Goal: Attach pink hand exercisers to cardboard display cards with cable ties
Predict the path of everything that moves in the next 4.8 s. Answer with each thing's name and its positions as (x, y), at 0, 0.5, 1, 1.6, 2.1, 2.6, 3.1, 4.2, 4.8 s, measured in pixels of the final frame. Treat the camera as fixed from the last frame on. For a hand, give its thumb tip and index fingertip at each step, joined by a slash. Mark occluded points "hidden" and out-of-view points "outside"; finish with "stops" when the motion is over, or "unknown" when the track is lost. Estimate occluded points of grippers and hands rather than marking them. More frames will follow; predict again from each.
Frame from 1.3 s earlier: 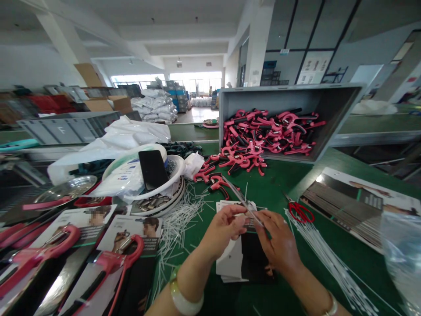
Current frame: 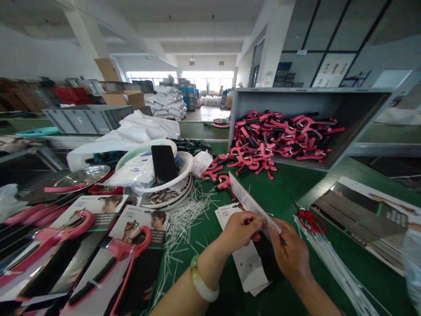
printed display card: (254, 205) (251, 206) (244, 212) (252, 221) (248, 215) (245, 214) (244, 214) (244, 218) (244, 218)
white cable tie: (265, 224) (264, 226) (263, 234) (262, 242) (251, 230) (250, 231) (249, 231) hidden hidden
pink and black hand exerciser: hidden hidden hidden hidden hidden hidden (253, 165) (241, 216) (242, 215)
left hand: (265, 217)/(264, 227) (261, 214)/(253, 219) (237, 223)/(235, 227) (233, 230)/(233, 233) (226, 223)/(226, 226) (233, 233)/(230, 221) (236, 237)/(237, 222) (236, 200)/(236, 196) (241, 205)/(246, 205)
right hand: (271, 228)/(263, 218) (265, 230)/(260, 220) (248, 239)/(242, 227) (266, 278)/(271, 236) (266, 226)/(267, 211) (238, 181)/(239, 176) (259, 162)/(261, 163) (251, 224)/(243, 217) (244, 208)/(242, 212)

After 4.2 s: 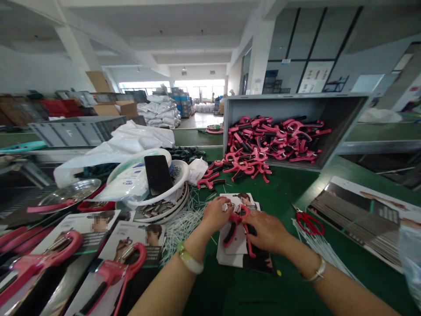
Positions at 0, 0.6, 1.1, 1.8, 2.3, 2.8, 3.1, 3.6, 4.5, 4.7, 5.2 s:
left hand: (234, 207)/(233, 202) (238, 212)/(244, 212) (238, 212)/(244, 215) (242, 213)/(245, 215) (245, 212)/(249, 213) (238, 226)/(237, 217) (241, 221)/(237, 217) (241, 218)/(239, 213) (242, 239)/(241, 240) (229, 236)/(227, 229) (227, 240)/(228, 242)
right hand: (250, 231)/(242, 225) (241, 215)/(241, 219) (240, 217)/(241, 221) (242, 217)/(241, 216) (243, 220)/(239, 218) (244, 224)/(240, 225) (245, 230)/(241, 234) (253, 238)/(252, 229) (253, 246)/(248, 233) (251, 245)/(248, 237) (261, 242)/(254, 244)

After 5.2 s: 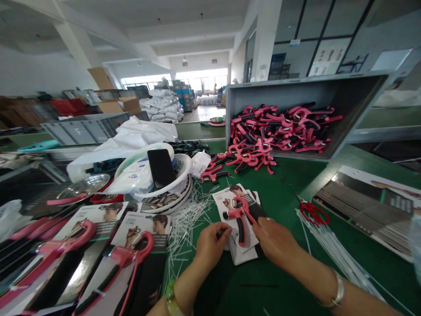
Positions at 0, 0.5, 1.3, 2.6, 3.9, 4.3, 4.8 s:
white cable tie: (234, 230) (235, 220) (233, 218) (235, 223) (232, 231) (234, 228) hidden
left hand: (229, 229)/(230, 231) (227, 220)/(232, 217) (226, 221)/(232, 219) (235, 223)/(239, 222) (230, 224)/(227, 220) (232, 224)/(227, 222) (232, 226)/(227, 228)
right hand: (263, 232)/(256, 234) (244, 221)/(240, 215) (239, 217)/(237, 207) (242, 221)/(238, 225) (240, 232)/(238, 234) (248, 236)/(242, 238) (304, 208)/(309, 213)

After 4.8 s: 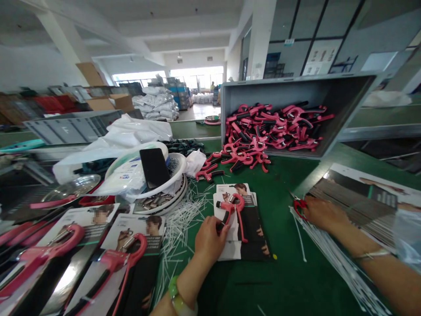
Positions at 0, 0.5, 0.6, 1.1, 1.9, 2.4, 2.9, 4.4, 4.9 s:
red-handled scissors: (301, 205) (293, 213) (277, 222) (255, 215) (261, 223) (249, 226) (245, 219) (299, 196) (299, 196)
printed display card: hidden hidden hidden hidden (238, 245) (238, 245) (238, 245) (238, 245) (240, 223)
left hand: (227, 225)/(222, 227) (234, 214)/(233, 219) (239, 217)/(236, 218) (234, 214)/(235, 220) (210, 206)/(207, 200) (225, 223)/(222, 225) (227, 223)/(223, 226) unknown
right hand: (297, 205)/(302, 210) (293, 215)/(287, 206) (279, 231)/(270, 216) (261, 218)/(252, 209) (257, 231)/(254, 221) (249, 241)/(247, 229) (249, 225)/(241, 221) (297, 207)/(299, 212) (296, 213)/(291, 212)

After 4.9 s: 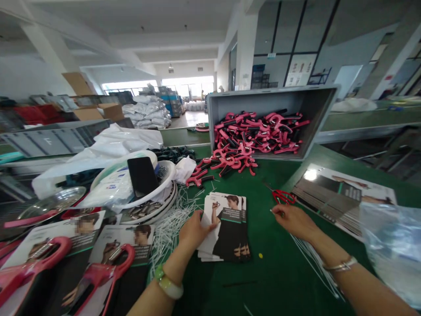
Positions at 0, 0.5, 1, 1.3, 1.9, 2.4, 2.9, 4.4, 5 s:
printed display card: (227, 225) (227, 219) (228, 218) (230, 219) (231, 220) (231, 221) (231, 220) (220, 208) (232, 218)
left hand: (217, 223)/(204, 216) (214, 213)/(211, 213) (220, 213)/(215, 207) (221, 214)/(217, 207) (222, 215)/(218, 207) (224, 216)/(219, 208) (224, 217)/(220, 208) (220, 215)/(212, 201) (225, 224)/(228, 213)
right hand: (278, 211)/(274, 211) (311, 221)/(309, 227) (324, 240)/(323, 242) (307, 227)/(307, 229) (324, 257)/(323, 262) (326, 250)/(324, 255) (317, 238)/(318, 246) (242, 252)/(246, 259) (238, 245)/(237, 247)

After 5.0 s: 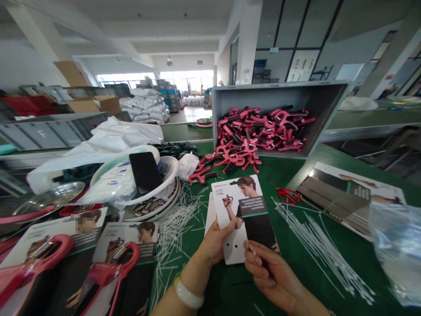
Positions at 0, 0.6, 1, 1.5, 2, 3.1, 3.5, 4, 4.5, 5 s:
printed display card: (243, 217) (247, 217) (248, 219) (245, 220) (238, 223) (202, 230) (234, 218) (239, 216) (231, 215) (226, 216)
white cable tie: (249, 245) (248, 235) (250, 229) hidden hidden (216, 224) (218, 218) hidden hidden hidden
left hand: (236, 223)/(237, 211) (241, 223)/(242, 222) (242, 224)/(243, 228) (232, 219)/(233, 224) (225, 219)/(225, 225) (209, 217)/(207, 217) (221, 221)/(220, 225) (230, 218)/(230, 215) (225, 213)/(223, 211) (220, 221)/(211, 205)
right hand: (251, 246)/(248, 247) (246, 234)/(251, 249) (249, 230)/(251, 247) (265, 216)/(262, 222) (233, 202)/(229, 207) (226, 223)/(222, 224) (230, 210)/(226, 206) (242, 211)/(240, 208) (270, 196)/(266, 196) unknown

